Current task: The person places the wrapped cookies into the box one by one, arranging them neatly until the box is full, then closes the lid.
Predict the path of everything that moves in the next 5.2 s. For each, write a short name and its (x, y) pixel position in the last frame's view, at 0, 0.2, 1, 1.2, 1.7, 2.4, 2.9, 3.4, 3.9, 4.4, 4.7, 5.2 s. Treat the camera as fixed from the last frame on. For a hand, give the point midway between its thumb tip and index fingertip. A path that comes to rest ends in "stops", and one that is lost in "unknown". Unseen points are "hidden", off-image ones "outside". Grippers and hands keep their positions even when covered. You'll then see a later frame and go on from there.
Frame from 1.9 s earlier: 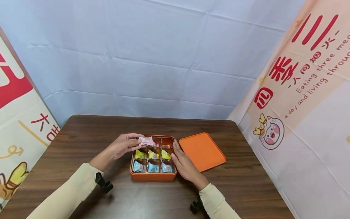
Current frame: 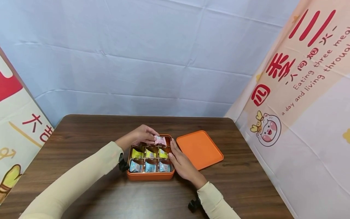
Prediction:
left hand: (161, 136) (162, 136) (164, 132) (166, 138) (166, 139) (183, 150) (195, 160) (191, 161) (194, 160) (194, 161) (194, 162) (192, 164)
right hand: (174, 147) (174, 147) (174, 147) (174, 147) (175, 147) (197, 141) (217, 138) (221, 142) (221, 143) (221, 146) (221, 146) (222, 152)

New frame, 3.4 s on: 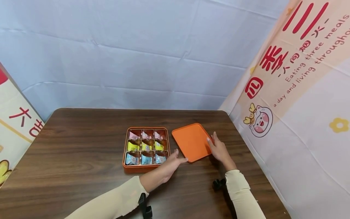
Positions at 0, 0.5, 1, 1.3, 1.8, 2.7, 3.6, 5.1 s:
orange square box lid: (193, 142) (192, 142) (192, 142) (193, 144) (195, 147) (199, 146) (181, 144) (149, 139)
left hand: (186, 154) (189, 153) (189, 153) (189, 154) (188, 157) (185, 148) (163, 140) (130, 136)
right hand: (215, 135) (216, 136) (215, 138) (216, 138) (216, 145) (220, 146) (203, 141) (178, 141)

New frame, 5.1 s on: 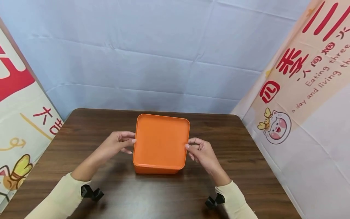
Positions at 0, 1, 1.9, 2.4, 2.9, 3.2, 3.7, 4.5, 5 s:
left hand: (142, 139) (140, 143) (142, 148) (140, 153) (143, 157) (142, 157) (141, 156) (147, 128) (145, 128)
right hand: (190, 145) (183, 146) (184, 145) (187, 132) (179, 131) (179, 131) (181, 130) (185, 156) (185, 155)

